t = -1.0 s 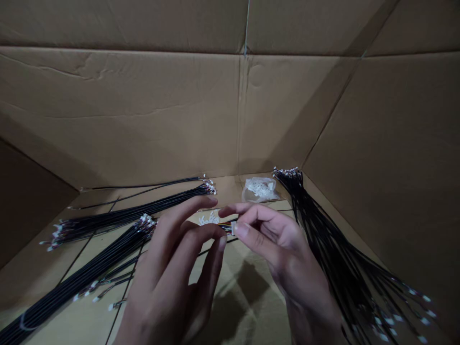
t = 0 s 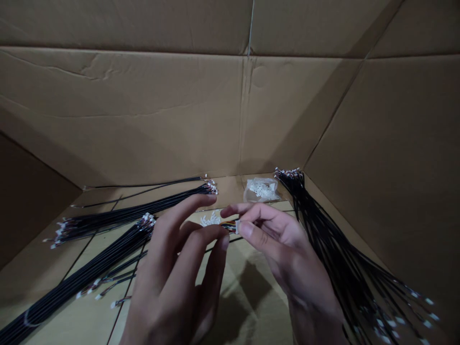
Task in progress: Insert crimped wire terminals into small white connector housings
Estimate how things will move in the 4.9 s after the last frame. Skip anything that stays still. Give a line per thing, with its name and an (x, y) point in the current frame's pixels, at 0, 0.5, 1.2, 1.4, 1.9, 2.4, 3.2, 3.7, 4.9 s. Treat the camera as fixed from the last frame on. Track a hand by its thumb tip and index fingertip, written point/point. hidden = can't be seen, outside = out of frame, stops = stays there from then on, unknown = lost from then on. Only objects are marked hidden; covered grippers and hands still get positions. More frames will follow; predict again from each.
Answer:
black cable with coloured wire ends: (224, 226) (224, 225) (227, 221) (228, 223) (231, 226) (231, 223) (228, 227) (227, 224) (261, 189)
small white connector housing: (238, 227) (237, 227) (239, 223) (240, 224) (244, 230) (245, 225) (242, 230) (239, 225) (369, 140)
left hand: (211, 240)/(228, 238) (210, 235)/(226, 235) (211, 233)/(231, 227) (216, 233)/(235, 228) (220, 234)/(236, 232) (216, 232)/(236, 232) (220, 238)/(232, 234) (217, 229)/(227, 233) (199, 265)/(189, 272)
right hand: (232, 220)/(235, 227) (230, 220)/(235, 237) (233, 215)/(240, 232) (234, 215)/(237, 234) (239, 223)/(241, 241) (238, 218)/(242, 237) (237, 226)/(242, 240) (233, 220)/(236, 239) (368, 136)/(370, 154)

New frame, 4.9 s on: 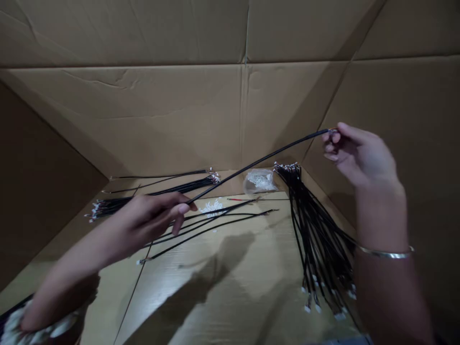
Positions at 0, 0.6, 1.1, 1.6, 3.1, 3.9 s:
black cable with coloured wire ends: (248, 167) (322, 192) (298, 218) hidden hidden hidden
small white connector housing: (336, 130) (345, 146) hidden hidden hidden hidden
small bunch of loose black cables: (205, 224) (205, 224) (205, 224) (195, 229) (200, 241) (195, 256)
left hand: (202, 208)/(195, 221) (301, 264)/(294, 256) (186, 254)/(183, 244) (145, 266)/(143, 261) (187, 250)/(188, 243) (175, 247)/(175, 237)
right hand: (337, 127)/(334, 141) (310, 171)/(302, 178) (283, 188)/(284, 187) (259, 218)/(260, 216) (236, 223)/(237, 219) (245, 218)/(243, 214)

